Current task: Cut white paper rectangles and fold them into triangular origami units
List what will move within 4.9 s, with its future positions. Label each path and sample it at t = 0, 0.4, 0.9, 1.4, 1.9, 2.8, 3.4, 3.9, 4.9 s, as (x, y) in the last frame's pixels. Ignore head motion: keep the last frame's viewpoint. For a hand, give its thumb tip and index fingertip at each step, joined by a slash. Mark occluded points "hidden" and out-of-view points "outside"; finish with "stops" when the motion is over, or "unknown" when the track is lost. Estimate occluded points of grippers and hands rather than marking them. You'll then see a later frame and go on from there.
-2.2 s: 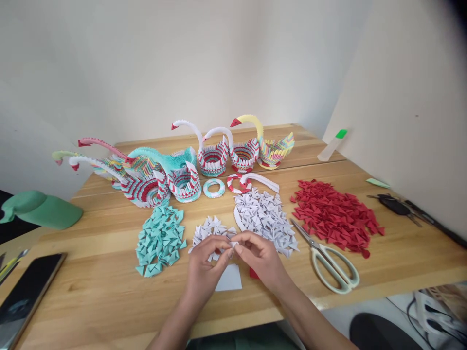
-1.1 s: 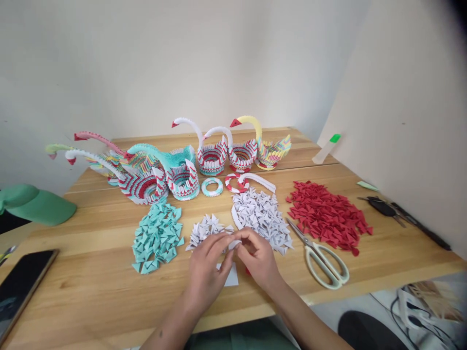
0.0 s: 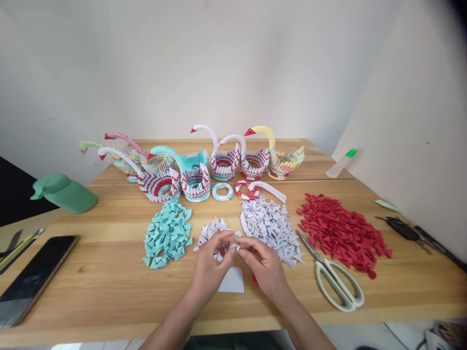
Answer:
left hand: (232, 247)/(234, 235) (232, 249)/(236, 237) (234, 248)/(238, 238) (230, 247)/(237, 239) (232, 247)/(239, 237) (233, 247)/(237, 234) (231, 249)/(241, 238) (234, 247)/(238, 250) (235, 249)/(241, 242)
right hand: (240, 250)/(234, 243) (243, 254)/(233, 253) (245, 252)/(237, 253) (242, 251)/(242, 261) (246, 249)/(243, 259) (245, 249)/(238, 244) (245, 249)/(240, 255) (246, 249)/(241, 254) (245, 248)/(239, 248)

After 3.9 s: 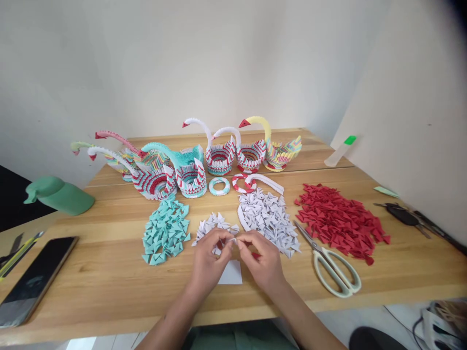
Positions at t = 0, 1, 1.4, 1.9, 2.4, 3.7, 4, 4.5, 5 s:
left hand: (230, 240)/(234, 243) (231, 242)/(236, 235) (228, 242)/(234, 230) (225, 242)/(226, 222) (230, 243)/(238, 244) (231, 245)/(234, 254) (232, 247)/(235, 251) (233, 248)/(234, 257) (238, 250)/(238, 254)
right hand: (241, 242)/(237, 247) (241, 241)/(234, 241) (238, 241)/(232, 238) (244, 235)/(243, 237) (238, 244)/(229, 230) (238, 250)/(235, 248) (239, 247)/(235, 247) (241, 244)/(237, 248) (242, 244)/(239, 248)

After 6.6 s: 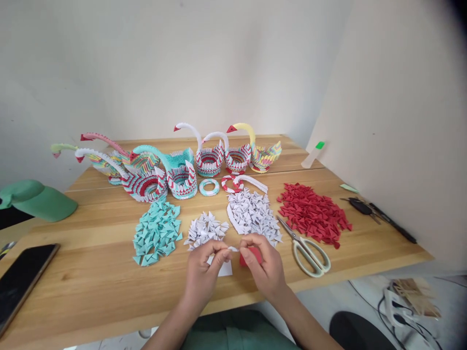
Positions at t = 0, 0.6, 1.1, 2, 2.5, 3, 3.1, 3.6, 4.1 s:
small folded white paper unit: (233, 249) (240, 249) (211, 224) (217, 229) (217, 228) (222, 231) (224, 234) (216, 228) (218, 230)
white-handled scissors: (302, 245) (302, 245) (303, 245) (252, 264) (253, 261) (251, 256) (251, 258) stops
left hand: (228, 248)/(229, 258) (240, 243)/(241, 245) (212, 222)/(211, 219) (215, 222)/(221, 228) (216, 222)/(222, 227) (222, 226)/(226, 227) (222, 226)/(227, 228) (212, 222)/(220, 225) (216, 223)/(223, 226)
right hand: (243, 247)/(240, 243) (245, 254)/(240, 254) (308, 251)/(304, 242) (258, 270)/(245, 255) (260, 269)/(247, 254) (262, 269)/(249, 251) (261, 269)/(248, 249) (260, 270)/(249, 256) (260, 268)/(247, 255)

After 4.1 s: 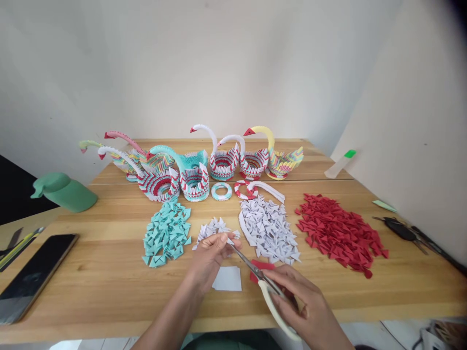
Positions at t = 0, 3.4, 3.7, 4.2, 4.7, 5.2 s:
white-handled scissors: (266, 284) (322, 264) stops
left hand: (228, 234)/(234, 238) (207, 276)/(215, 276) (202, 273)/(208, 272) (201, 271)/(207, 268) (206, 272)/(214, 267) (225, 271)/(227, 268)
right hand: (274, 291)/(260, 274) outside (228, 291)/(228, 273) (232, 280)/(227, 281) (231, 281)/(230, 285) (237, 271)/(229, 254)

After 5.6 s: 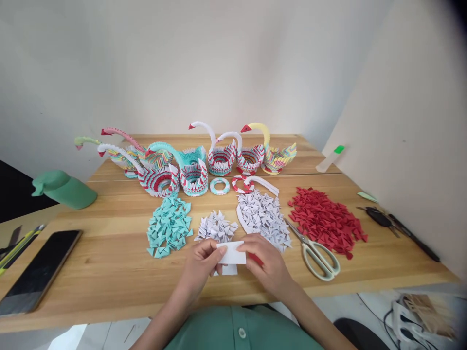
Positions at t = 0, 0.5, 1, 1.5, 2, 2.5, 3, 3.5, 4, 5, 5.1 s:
left hand: (226, 245)/(222, 260) (230, 256)/(232, 252) (231, 252)/(230, 254) (232, 253)/(231, 257) (233, 252)/(231, 260) (233, 251)/(230, 260) (237, 253)/(233, 254) (236, 250)/(231, 265) (237, 250)/(230, 264) (236, 249)/(232, 261) (235, 250)/(233, 261)
right hand: (245, 253)/(239, 252) (241, 250)/(237, 240) (241, 250)/(237, 240) (242, 251)/(238, 242) (243, 250)/(239, 241) (243, 249)/(240, 243) (245, 248)/(241, 242) (246, 246)/(242, 241) (242, 248)/(244, 260) stops

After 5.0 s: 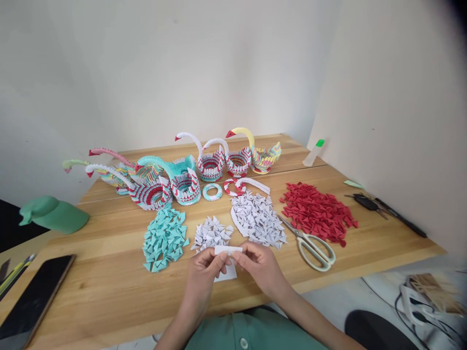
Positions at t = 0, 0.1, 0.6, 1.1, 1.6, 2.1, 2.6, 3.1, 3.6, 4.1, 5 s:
left hand: (229, 251)/(227, 264) (228, 252)/(228, 263) (223, 249)/(225, 263) (226, 253)/(227, 269) (225, 255)/(224, 266) (224, 253)/(224, 264) (219, 253)/(220, 264) (212, 248)/(213, 262) (220, 251)/(219, 264) (218, 250)/(219, 265) (225, 261)/(226, 275)
right hand: (234, 252)/(239, 265) (234, 251)/(238, 263) (247, 252)/(239, 245) (254, 273)/(261, 284) (232, 254)/(234, 267) (232, 254)/(233, 268) (225, 258)/(224, 255) (228, 250)/(238, 264) (229, 252)/(238, 266) (229, 257)/(239, 265) (235, 260)/(231, 265)

